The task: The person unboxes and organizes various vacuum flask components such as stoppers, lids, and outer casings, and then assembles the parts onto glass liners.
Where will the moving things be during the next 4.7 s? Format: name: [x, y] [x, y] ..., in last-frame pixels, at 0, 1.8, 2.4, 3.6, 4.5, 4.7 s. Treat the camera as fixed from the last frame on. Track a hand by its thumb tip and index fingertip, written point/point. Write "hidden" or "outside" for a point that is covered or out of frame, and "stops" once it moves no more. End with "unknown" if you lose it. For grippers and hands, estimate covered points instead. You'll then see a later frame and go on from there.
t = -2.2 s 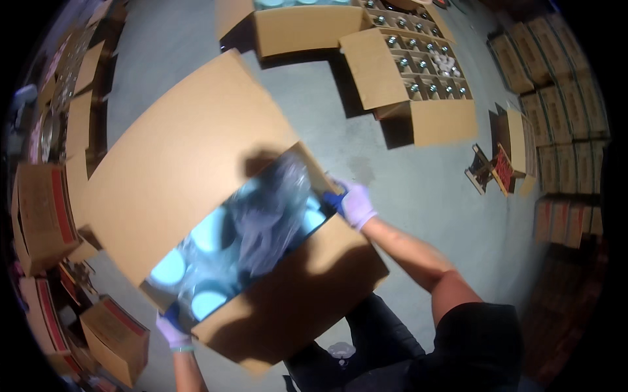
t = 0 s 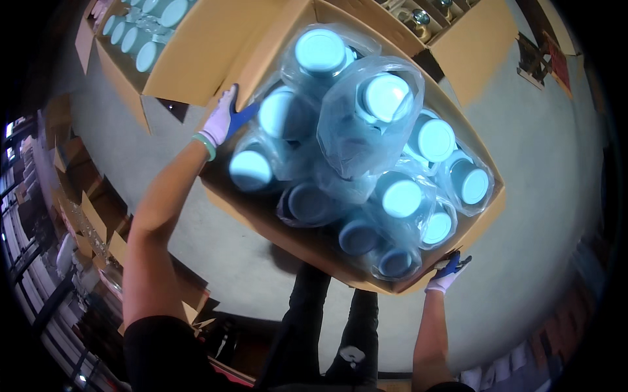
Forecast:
cardboard box of blue flask casings: [353, 157] [316, 274] stops
cardboard box of pale green flask casings: hidden [261, 355] [261, 355] [261, 355] [268, 373] [267, 370]
small box cutter: hidden [416, 285] [271, 346] [270, 369] hidden hidden
left hand: [234, 105]/[235, 85] [317, 363]/[322, 361] [331, 384]/[333, 379] outside outside outside
right hand: [457, 252]/[457, 245] [411, 295]/[413, 294] [275, 348]/[279, 346] [272, 371]/[272, 368] outside outside

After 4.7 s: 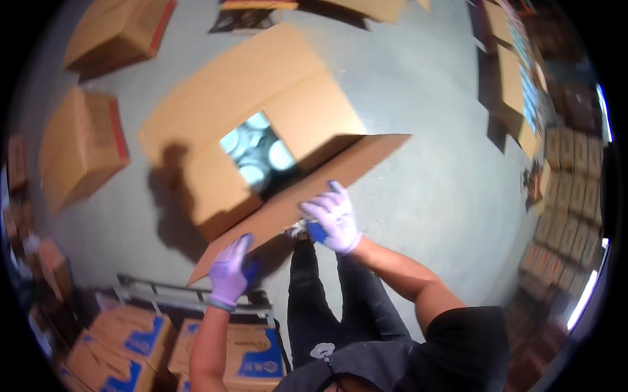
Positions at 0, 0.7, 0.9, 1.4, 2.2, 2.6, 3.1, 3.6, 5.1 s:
cardboard box of pale green flask casings: [257, 152] [240, 153] [256, 152] [321, 120] [326, 90] stops
cardboard box of white flask casings: [118, 34] [118, 34] [118, 34] [118, 34] [118, 34] [118, 34] [100, 44] [94, 27] [78, 81]
small box cutter: hidden hidden hidden hidden hidden [138, 17] outside hidden [31, 126]
left hand: [254, 261]/[246, 238] [240, 254]/[237, 246] [269, 256]/[268, 239] [299, 185]/[300, 170] [85, 195]/[81, 186] [78, 132]/[79, 130] [82, 53]/[83, 54] [75, 44]/[78, 40] unknown
right hand: [312, 226]/[305, 206] [353, 190]/[350, 187] [387, 187]/[380, 183] [415, 201]/[412, 188] [266, 83]/[268, 73] [133, 23]/[135, 23] [114, 0]/[114, 2] unknown

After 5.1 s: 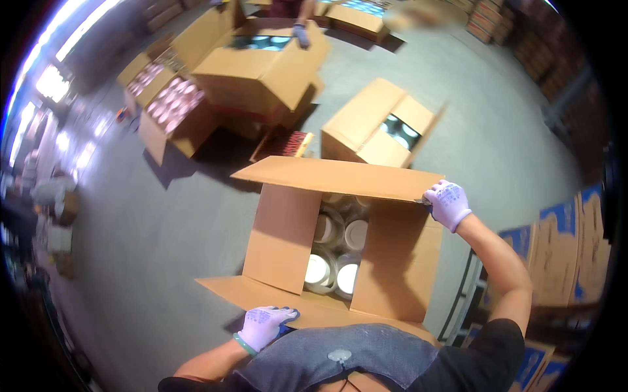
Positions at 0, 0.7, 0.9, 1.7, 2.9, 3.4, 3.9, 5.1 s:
cardboard box of white flask casings: [334, 247] [370, 269] [373, 267] [394, 276] [419, 125] [419, 117] [424, 119] [399, 98]
left hand: [284, 322]/[295, 315] [305, 303]/[317, 302] [310, 304]/[321, 306] [325, 314]/[328, 314] [441, 124]/[438, 121] [437, 129]/[416, 119] [448, 131]/[428, 124] [353, 51]/[343, 51]
right hand: [433, 203]/[430, 202] [470, 300]/[467, 294] [469, 307]/[467, 300] [503, 345]/[504, 336] [506, 123]/[508, 121] [490, 84]/[491, 82] [480, 82]/[479, 79] [454, 131]/[454, 135]

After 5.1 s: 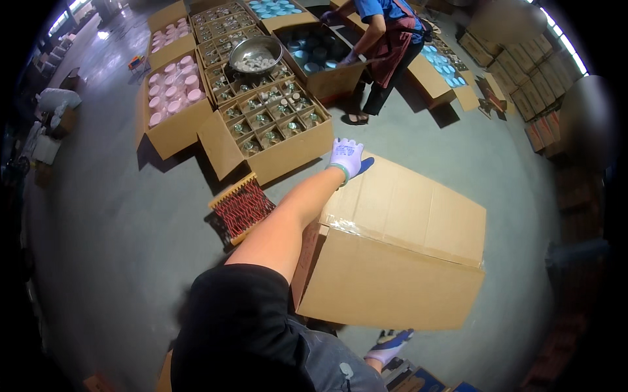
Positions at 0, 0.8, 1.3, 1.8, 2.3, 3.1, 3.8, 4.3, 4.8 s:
cardboard box of pale green flask casings: [314, 311] [314, 311] [314, 311] [314, 311] [363, 256] [463, 193] [487, 172] [481, 171] [473, 140]
cardboard box of white flask casings: [392, 243] [374, 252] [374, 249] [378, 240] [437, 210] [493, 179] [509, 162] [511, 152] [504, 169]
left hand: [372, 160]/[362, 148] [280, 233]/[264, 223] [281, 253]/[271, 235] [286, 246]/[277, 228] [386, 185]/[373, 175] [485, 138]/[473, 134] [501, 128]/[492, 123] [502, 129]/[491, 128] [476, 139]/[466, 139]
right hand: [411, 331]/[413, 325] [426, 298]/[432, 291] [385, 353]/[384, 351] [388, 351]/[384, 346] [448, 304]/[441, 303] [521, 222]/[516, 227] [531, 197]/[525, 203] [527, 198]/[520, 202] [508, 215]/[499, 219]

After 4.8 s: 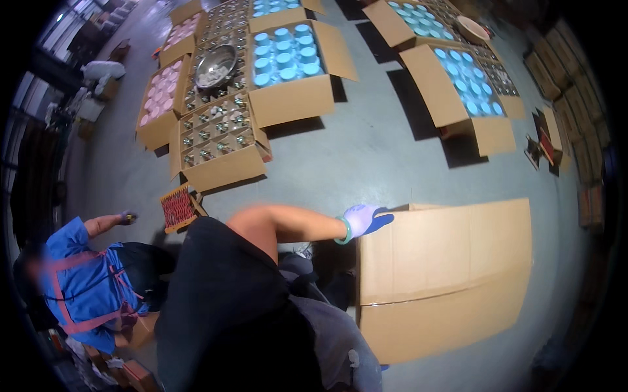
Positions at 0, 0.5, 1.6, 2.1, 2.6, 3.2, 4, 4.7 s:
cardboard box of pale green flask casings: [417, 208] hidden hidden hidden [543, 170] stops
cardboard box of white flask casings: [442, 279] [433, 269] [554, 236] [574, 213] [577, 210] [580, 180] [565, 80] [538, 38]
left hand: [390, 217]/[384, 209] [353, 200]/[349, 209] [531, 192]/[524, 198] [566, 173]/[560, 177] [572, 184]/[565, 182] [577, 150]/[574, 153] [555, 74]/[550, 69] [538, 42]/[530, 37]
right hand: [409, 344]/[403, 336] [383, 340]/[379, 333] [529, 302]/[525, 297] [562, 270]/[555, 270] [573, 247]/[569, 246] [589, 226]/[585, 229] [585, 112]/[582, 111] [559, 55]/[557, 57]

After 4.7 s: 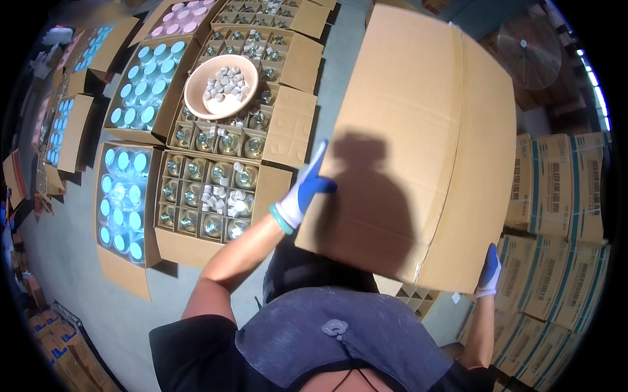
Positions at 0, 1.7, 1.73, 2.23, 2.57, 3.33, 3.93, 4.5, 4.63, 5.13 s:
cardboard box of white flask casings: [417, 152] [367, 70] [367, 70] [382, 66] [400, 71] [353, 81] [340, 94] [339, 86] [337, 93] [343, 76]
left hand: [334, 183]/[331, 145] [349, 99]/[332, 86] [351, 97]/[334, 84] [319, 71]/[315, 70] [302, 52]/[297, 57] [289, 99]/[287, 94] [297, 82]/[289, 74] [324, 155]/[324, 147] [323, 180]/[315, 180] [318, 153]/[315, 155]
right hand: [491, 244]/[479, 239] [415, 93]/[414, 89] [418, 94]/[418, 90] [420, 109]/[417, 103] [446, 132]/[441, 129] [433, 126]/[428, 123] [383, 130]/[378, 130] [387, 102]/[386, 101] [370, 87]/[366, 88] [371, 21]/[374, 14]

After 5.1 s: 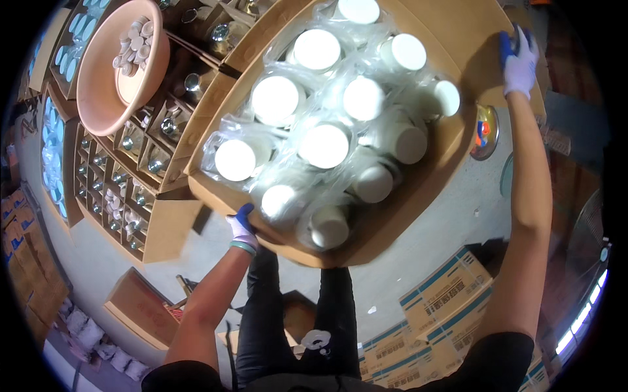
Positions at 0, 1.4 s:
cardboard box of white flask casings: [329, 132] [299, 182]
left hand: [243, 210]/[242, 204] [210, 294]/[214, 292]
right hand: [500, 32]/[515, 25] [352, 265]/[346, 261]

